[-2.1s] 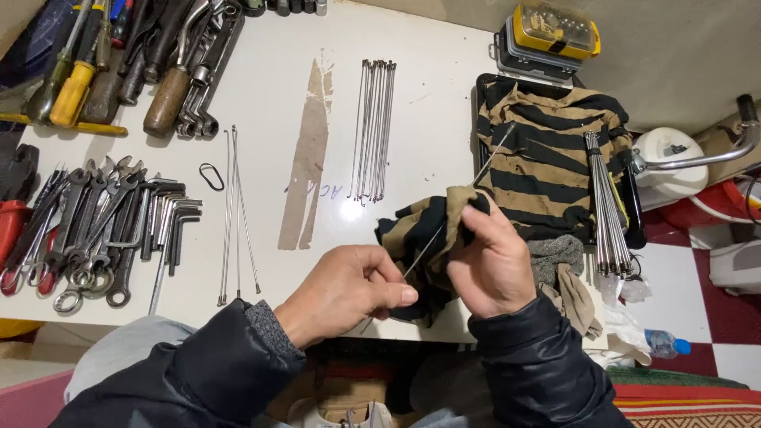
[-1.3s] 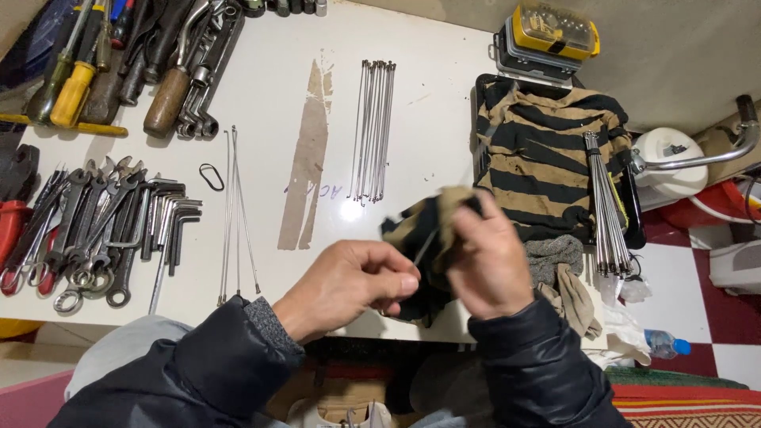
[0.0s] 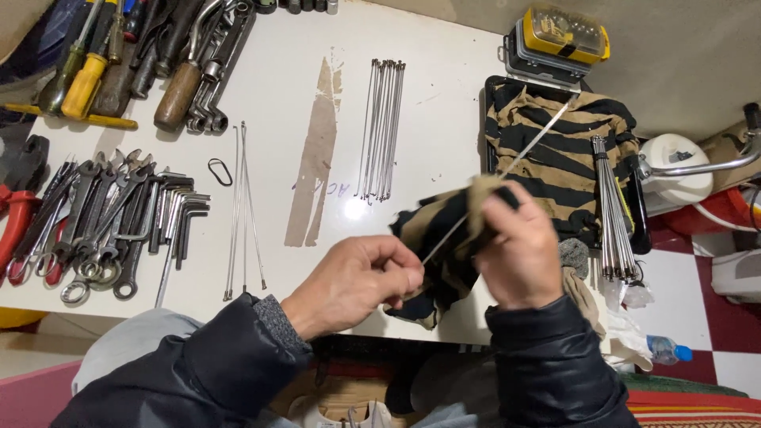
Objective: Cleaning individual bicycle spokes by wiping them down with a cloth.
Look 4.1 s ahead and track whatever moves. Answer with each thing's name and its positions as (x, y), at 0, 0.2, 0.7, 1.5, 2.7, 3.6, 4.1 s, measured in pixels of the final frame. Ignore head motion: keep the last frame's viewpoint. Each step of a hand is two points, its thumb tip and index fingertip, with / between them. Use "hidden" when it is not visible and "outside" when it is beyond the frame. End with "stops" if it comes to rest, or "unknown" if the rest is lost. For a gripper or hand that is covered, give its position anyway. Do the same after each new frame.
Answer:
small black and tan striped rag: (447, 244) (469, 238) (432, 253) (442, 242) (422, 243) (443, 240) (469, 225)
silver bicycle spoke: (482, 200) (487, 214) (430, 179) (425, 184) (449, 185) (470, 188) (468, 213)
left hand: (418, 280)/(421, 271) (418, 286)/(418, 278) (399, 239)/(405, 239) (400, 235)/(404, 239) (409, 256)/(409, 252) (411, 263)/(412, 259) (409, 269)/(420, 279)
right hand: (479, 196)/(480, 193) (520, 181)/(517, 180) (442, 217)/(440, 204) (470, 203)/(467, 190) (421, 219)/(417, 205) (443, 200)/(447, 185) (492, 188)/(497, 174)

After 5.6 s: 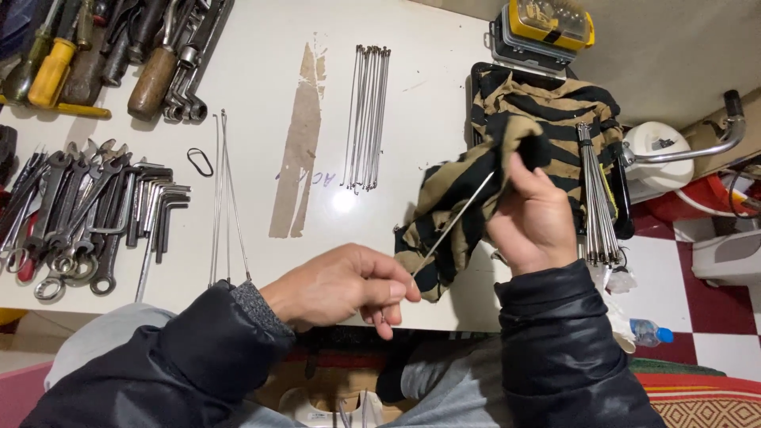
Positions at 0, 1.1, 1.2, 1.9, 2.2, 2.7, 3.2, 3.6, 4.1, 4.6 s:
small black and tan striped rag: (466, 200) (485, 192) (485, 192) (487, 193) (484, 192) (493, 192) (476, 199) (480, 196) (471, 199) (436, 220)
silver bicycle spoke: (461, 212) (479, 230) (479, 229) (476, 227) (471, 225) (476, 226) (462, 224) (477, 231) (467, 224) (450, 208)
left hand: (404, 291)/(418, 301) (415, 317)/(414, 318) (414, 316)/(410, 316) (416, 302)/(429, 311) (413, 305)/(401, 301) (420, 298)/(425, 313) (415, 306)/(390, 293) (411, 308)/(420, 310) (404, 299)/(396, 290) (403, 263)/(416, 264)
right hand: (507, 149)/(508, 144) (543, 151)/(541, 140) (541, 153)/(540, 140) (549, 146)/(550, 135) (545, 148)/(542, 137) (550, 154)/(553, 127) (535, 155)/(532, 144) (538, 152)/(536, 142) (531, 154)/(532, 142) (451, 198)/(453, 171)

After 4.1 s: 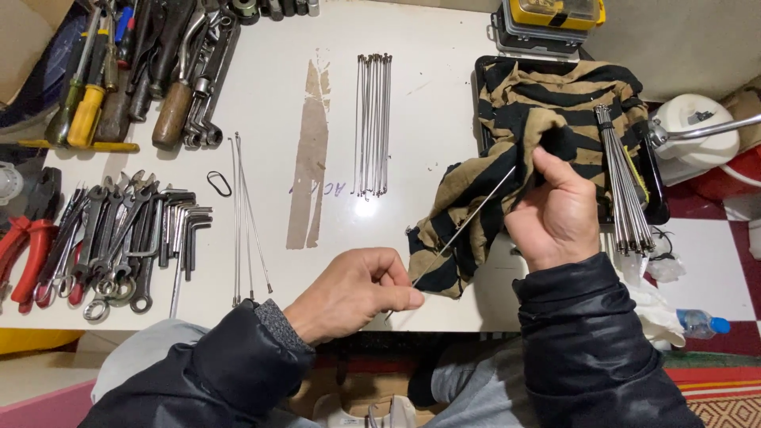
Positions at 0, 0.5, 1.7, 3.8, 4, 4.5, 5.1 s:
small black and tan striped rag: (478, 196) (443, 220) (435, 237) (453, 256) stops
silver bicycle spoke: (466, 222) (444, 208) (365, 130) stops
left hand: (415, 301)/(408, 293) (411, 265)/(425, 266) (369, 176)/(366, 178) (519, 108)/(515, 116) (479, 136)/(475, 143) outside outside
right hand: (534, 145)/(534, 132) (456, 197)/(455, 170) (428, 257)/(425, 245) (524, 217)/(527, 205) (524, 220)/(528, 207) (519, 223)/(522, 212) (542, 209)/(541, 202)

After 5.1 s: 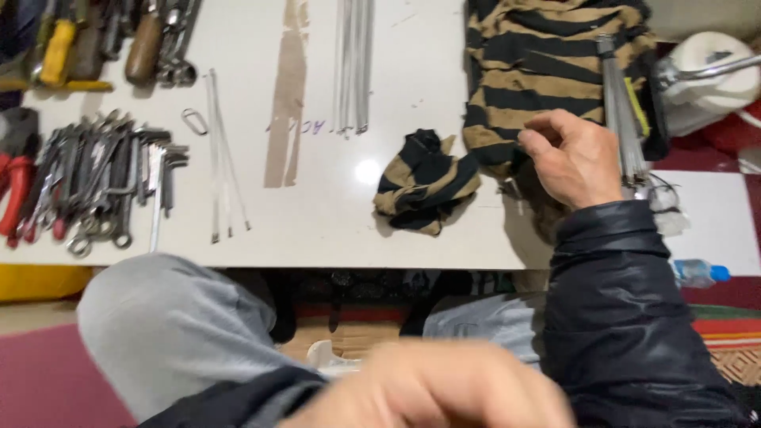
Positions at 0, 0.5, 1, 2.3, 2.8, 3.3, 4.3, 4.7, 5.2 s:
small black and tan striped rag: (424, 183) (424, 183) (424, 183) (413, 178) (412, 178) (415, 147) (376, 155) (386, 151) (426, 138)
silver bicycle spoke: (228, 153) (228, 153) (228, 153) (228, 153) (107, 161) (134, 172) (330, 156) (351, 129) (357, 144)
left hand: outside/(483, 413) (308, 131)/(307, 140) (257, 109)/(255, 120) (233, 187)/(221, 196) (235, 182)/(236, 198) (261, 162)/(279, 158) (356, 169)/(374, 167) (360, 175)/(382, 180) (369, 195)/(376, 199)
right hand: (526, 134)/(527, 130) (604, 150)/(641, 138) (613, 171)/(651, 137) (420, 170)/(420, 164) (419, 171)/(415, 162) (429, 130)/(420, 111) (374, 122)/(353, 124) (381, 131)/(388, 132) (441, 94)/(445, 87)

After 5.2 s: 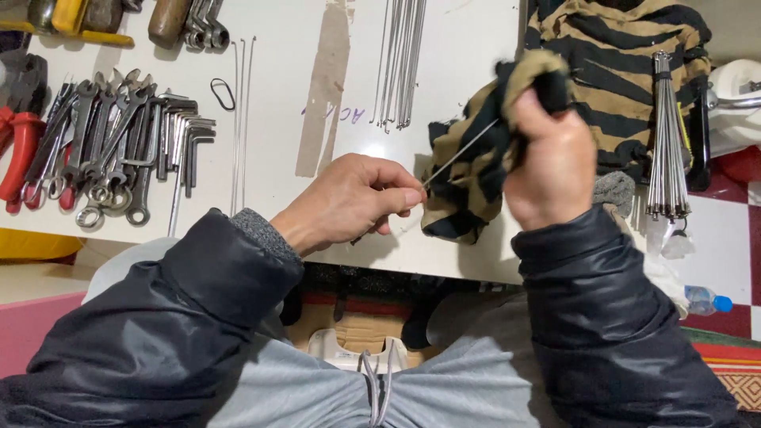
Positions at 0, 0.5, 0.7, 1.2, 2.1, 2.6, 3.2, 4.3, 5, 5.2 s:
small black and tan striped rag: (487, 143) (499, 140) (504, 141) (495, 145) (508, 144) (449, 176) (477, 160) (449, 173) stops
silver bicycle spoke: (458, 155) (466, 154) (468, 150) (465, 147) (466, 159) (457, 144) (450, 154) (445, 150) stops
left hand: (420, 196)/(425, 201) (419, 193)/(434, 196) (418, 197)/(427, 194) (420, 194)/(425, 186) (425, 201)/(433, 197) (421, 187)/(426, 185) (423, 192)/(425, 186) (422, 192)/(426, 190) (417, 197)/(418, 190) (420, 195)/(418, 186)
right hand: (513, 98)/(518, 90) (540, 82)/(543, 66) (549, 82)/(553, 73) (529, 86)/(522, 71) (559, 77)/(547, 67) (446, 160)/(442, 140) (493, 109)/(512, 102) (459, 136)/(452, 123) (454, 136)/(455, 134) (453, 140)/(457, 141)

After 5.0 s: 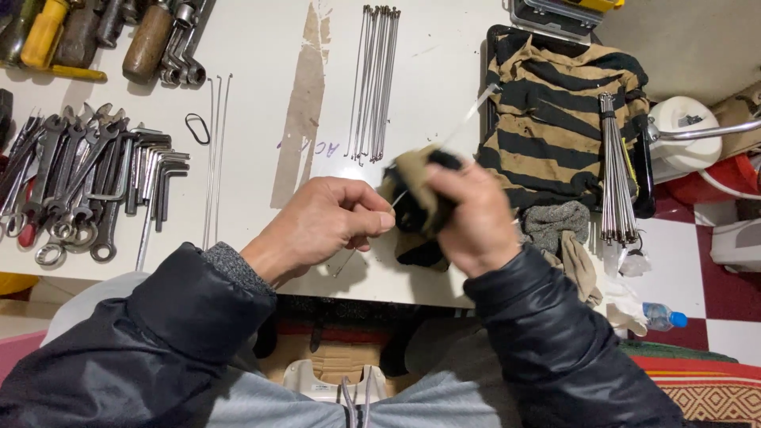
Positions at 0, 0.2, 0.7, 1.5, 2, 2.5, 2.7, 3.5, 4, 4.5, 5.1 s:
small black and tan striped rag: (421, 202) (418, 205) (437, 193) (444, 192) (461, 185) (419, 209) (455, 183) (446, 188) (419, 206) (449, 189) (452, 188)
silver bicycle spoke: (416, 178) (412, 175) (420, 186) (424, 195) (433, 200) (419, 178) (429, 201) (423, 201) (411, 175) (426, 201) (428, 204)
left hand: (389, 224)/(391, 217) (392, 222)/(390, 214) (393, 228)/(395, 221) (395, 236)/(400, 234) (397, 246)/(402, 245) (396, 223)/(398, 220) (396, 242)/(401, 243) (399, 246)/(399, 238) (392, 226)/(388, 219) (400, 247)/(398, 245) (396, 251)/(395, 250)
right hand: (422, 168)/(423, 166) (422, 171)/(425, 172) (457, 146)/(455, 148) (472, 145)/(470, 138) (501, 120)/(516, 141) (423, 183)/(424, 174) (489, 131)/(496, 133) (475, 132)/(493, 150) (417, 179)/(420, 173) (482, 135)/(477, 128) (484, 134)/(485, 127)

